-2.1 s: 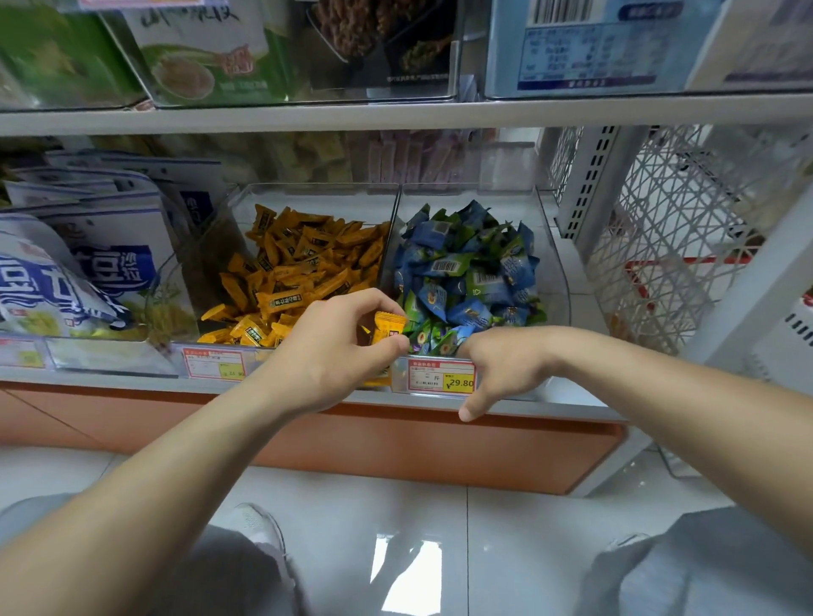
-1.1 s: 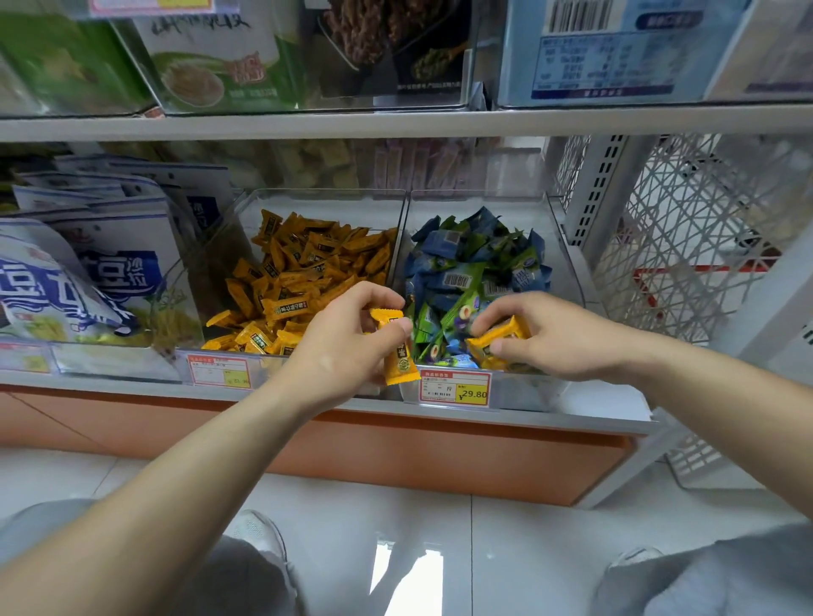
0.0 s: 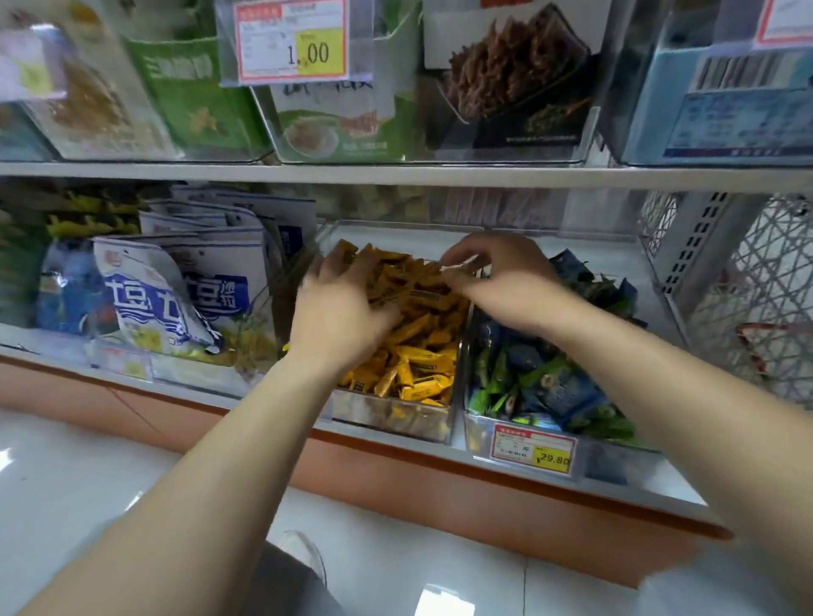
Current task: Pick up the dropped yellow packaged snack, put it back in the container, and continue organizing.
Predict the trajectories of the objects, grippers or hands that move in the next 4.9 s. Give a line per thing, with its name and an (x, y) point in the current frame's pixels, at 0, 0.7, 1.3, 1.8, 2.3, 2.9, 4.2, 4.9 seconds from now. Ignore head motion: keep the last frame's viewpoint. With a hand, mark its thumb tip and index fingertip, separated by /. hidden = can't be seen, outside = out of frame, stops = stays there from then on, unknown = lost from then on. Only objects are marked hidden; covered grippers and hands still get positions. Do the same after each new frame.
yellow wrapped snack: hidden hidden hidden hidden (516, 386) (519, 389) (439, 325) (437, 329)
left hand: (396, 302)/(377, 253) (475, 363)/(463, 314) (477, 361)/(466, 312) (476, 363)/(465, 312) (474, 362)/(464, 311) (476, 363)/(465, 310) (451, 338)/(440, 295) (447, 342)/(436, 296)
right hand: (439, 273)/(437, 269) (553, 410)/(541, 406) (534, 394)/(519, 399) (509, 391)/(498, 388) (523, 403)/(538, 401) (529, 392)/(495, 384) (469, 405)/(470, 377) (498, 417)/(476, 405)

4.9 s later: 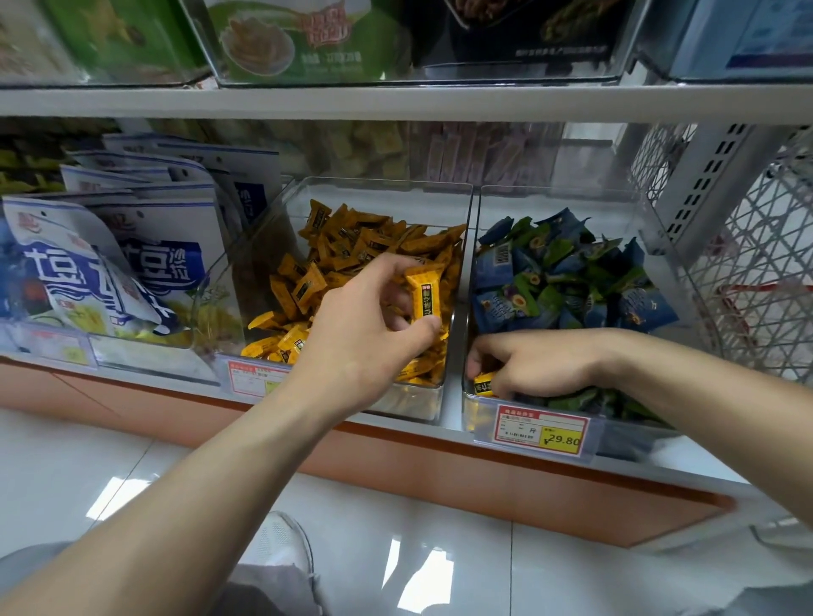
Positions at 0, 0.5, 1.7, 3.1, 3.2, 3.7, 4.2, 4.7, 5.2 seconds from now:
yellow wrapped snack: (427, 300) (421, 281) hidden hidden hidden hidden hidden hidden hidden
pair of yellow wrapped snacks: (484, 382) (508, 316) hidden hidden hidden hidden hidden hidden hidden
yellow wrapped snack: hidden hidden hidden hidden hidden (538, 390) (507, 304) hidden hidden
left hand: (439, 315)/(425, 261) (427, 291)/(421, 248) (492, 325)/(462, 272) (483, 343)/(461, 277) (483, 342)/(461, 274) (481, 339)/(460, 275) (517, 317)/(509, 276) (467, 301)/(442, 259) (480, 317)/(462, 266)
right hand: (494, 394)/(469, 382) (492, 315)/(481, 280) (477, 325)/(480, 344) (504, 466)/(522, 417) (503, 468)/(513, 413) (520, 414)/(500, 394) (518, 299)/(517, 274) (515, 298)/(504, 277) (523, 345)/(540, 340)

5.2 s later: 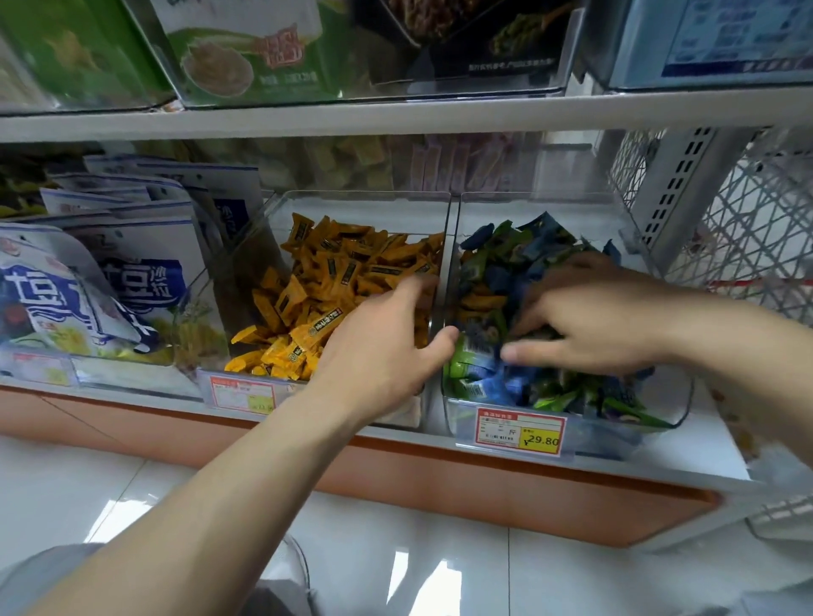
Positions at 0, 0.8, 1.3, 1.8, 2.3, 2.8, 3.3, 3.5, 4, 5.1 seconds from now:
small bunch of yellow wrapped snacks: (481, 305) (481, 305) (494, 326) (505, 268) (352, 241) hidden hidden hidden hidden hidden
small bunch of yellow wrapped snacks: hidden hidden hidden hidden (481, 312) (471, 312) (470, 308) (473, 307) (482, 286) hidden
left hand: (456, 323)/(438, 273) (457, 323)/(439, 275) (464, 324)/(440, 272) (505, 283)/(478, 229) (382, 246)/(366, 230) (436, 281)/(417, 250) (466, 331)/(442, 271) (469, 333)/(442, 271) (467, 320)/(440, 270) (411, 266)/(396, 224)
right hand: (498, 348)/(519, 343) (464, 304)/(478, 318) (492, 356)/(494, 332) (471, 318)/(476, 271) (482, 259)/(482, 242) (482, 322)/(488, 315) (456, 337)/(456, 307) (462, 330)/(460, 303) (471, 289)/(473, 264) (496, 333)/(462, 318)

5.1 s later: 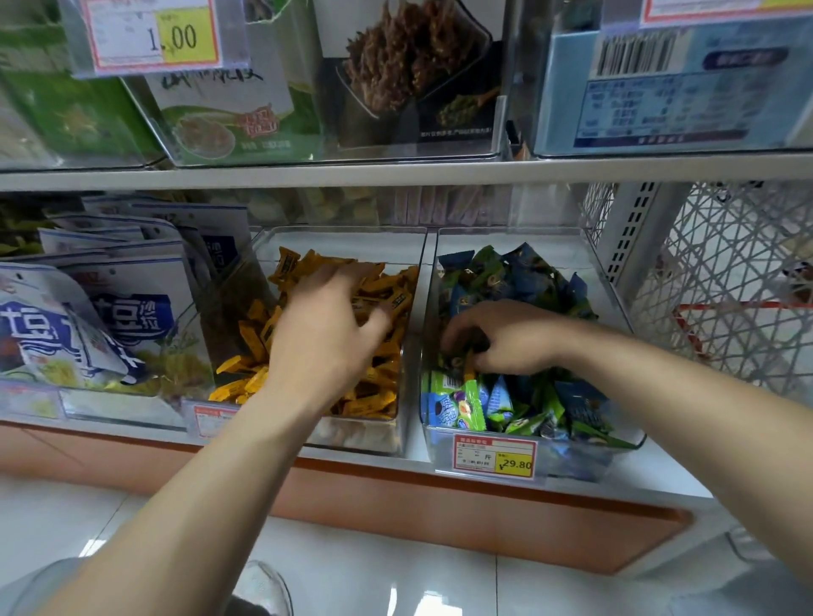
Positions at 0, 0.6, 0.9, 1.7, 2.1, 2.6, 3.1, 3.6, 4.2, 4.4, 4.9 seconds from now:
yellow wrapped snack: (470, 365) (461, 333) (456, 316) hidden hidden hidden hidden hidden hidden hidden hidden
yellow wrapped snack: hidden hidden hidden hidden hidden (451, 298) (374, 273) hidden hidden hidden hidden
left hand: (384, 299)/(370, 260) (432, 348)/(427, 323) (441, 334)/(430, 293) (435, 350)/(413, 311) (436, 351)/(415, 307) (449, 330)/(425, 281) (369, 283)/(359, 267) (494, 277)/(490, 259) (486, 247)/(490, 248) (481, 268)/(485, 258) (356, 292)/(345, 276)
right hand: (468, 360)/(437, 346) (476, 382)/(466, 378) (469, 309)/(470, 307) (433, 335)/(443, 329) (452, 323)/(439, 326) (472, 284)/(460, 275) (512, 293)/(502, 286) (574, 294)/(579, 248) (551, 281)/(541, 246) (513, 294)/(502, 280) (529, 319)/(520, 288)

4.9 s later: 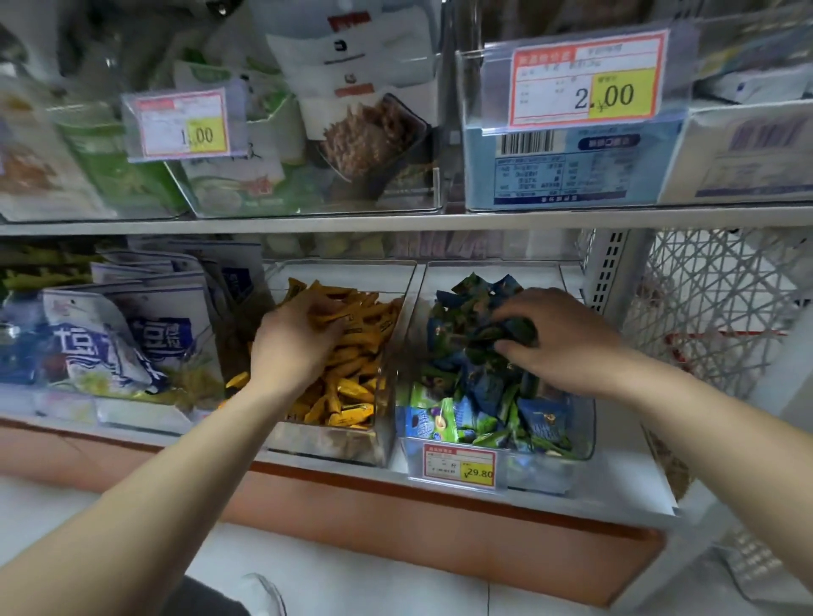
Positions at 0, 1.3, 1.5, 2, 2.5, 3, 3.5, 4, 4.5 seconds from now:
handful of yellow wrapped snacks: hidden hidden hidden (539, 359) (538, 363) (535, 361) (539, 357) (531, 339) (518, 311)
left hand: (345, 317)/(337, 304) (528, 335)/(500, 325) (557, 375)/(548, 346) (478, 355)/(491, 339) (533, 374)/(528, 351) (531, 375)/(534, 353) (537, 369)/(527, 361) (544, 365)/(538, 350) (507, 295)/(504, 294)
right hand: (492, 342)/(488, 315) (551, 349)/(559, 295) (553, 352)/(559, 299) (553, 355)/(559, 297) (556, 354)/(560, 300) (555, 354)/(555, 299) (552, 358)/(555, 300) (550, 361)/(553, 299) (483, 320)/(480, 266)

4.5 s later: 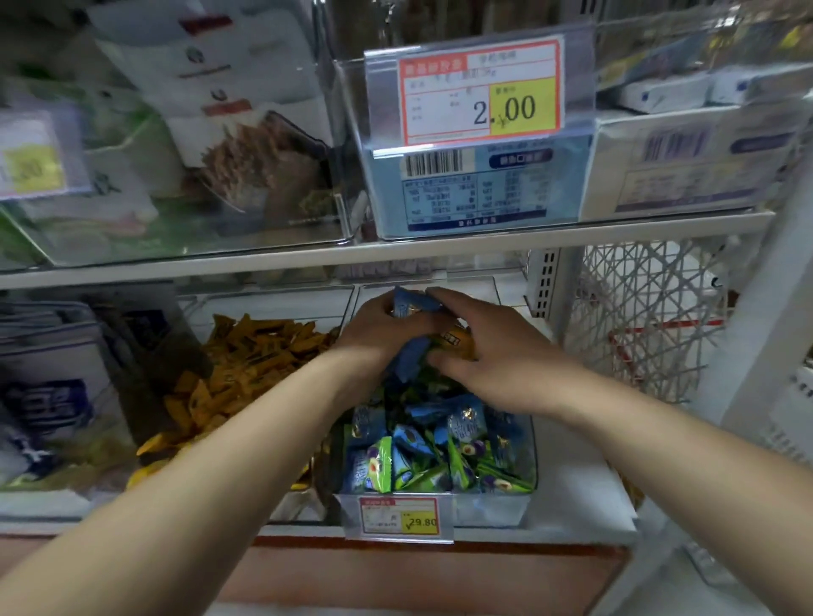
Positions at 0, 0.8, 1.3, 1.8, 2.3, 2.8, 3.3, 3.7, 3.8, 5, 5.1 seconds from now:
handful of yellow wrapped snacks: (456, 339) (431, 328) (458, 317) (459, 319) (374, 342) hidden hidden hidden hidden hidden hidden
yellow wrapped snack: hidden hidden (437, 368) (411, 331) (338, 350) hidden hidden hidden hidden hidden hidden
blue snack packet: (412, 309) (414, 356) (415, 375) (417, 394) hidden hidden hidden hidden hidden hidden hidden
left hand: (446, 319)/(442, 318) (438, 382)/(437, 338) (444, 378)/(444, 352) (410, 309)/(404, 304) (344, 305)/(342, 295) (212, 356)/(212, 332) (274, 402)/(282, 353) (265, 371)/(262, 320) (313, 412)/(324, 352) (463, 338)/(465, 334) (484, 330)/(485, 327)
right hand: (421, 351)/(412, 292) (422, 339)/(414, 322) (440, 312)/(460, 331) (430, 301)/(428, 307) (366, 329)/(347, 330) (239, 345)/(243, 301) (291, 429)/(302, 362) (290, 429)/(302, 361) (290, 429)/(303, 359) (503, 363)/(511, 323) (505, 360)/(498, 331)

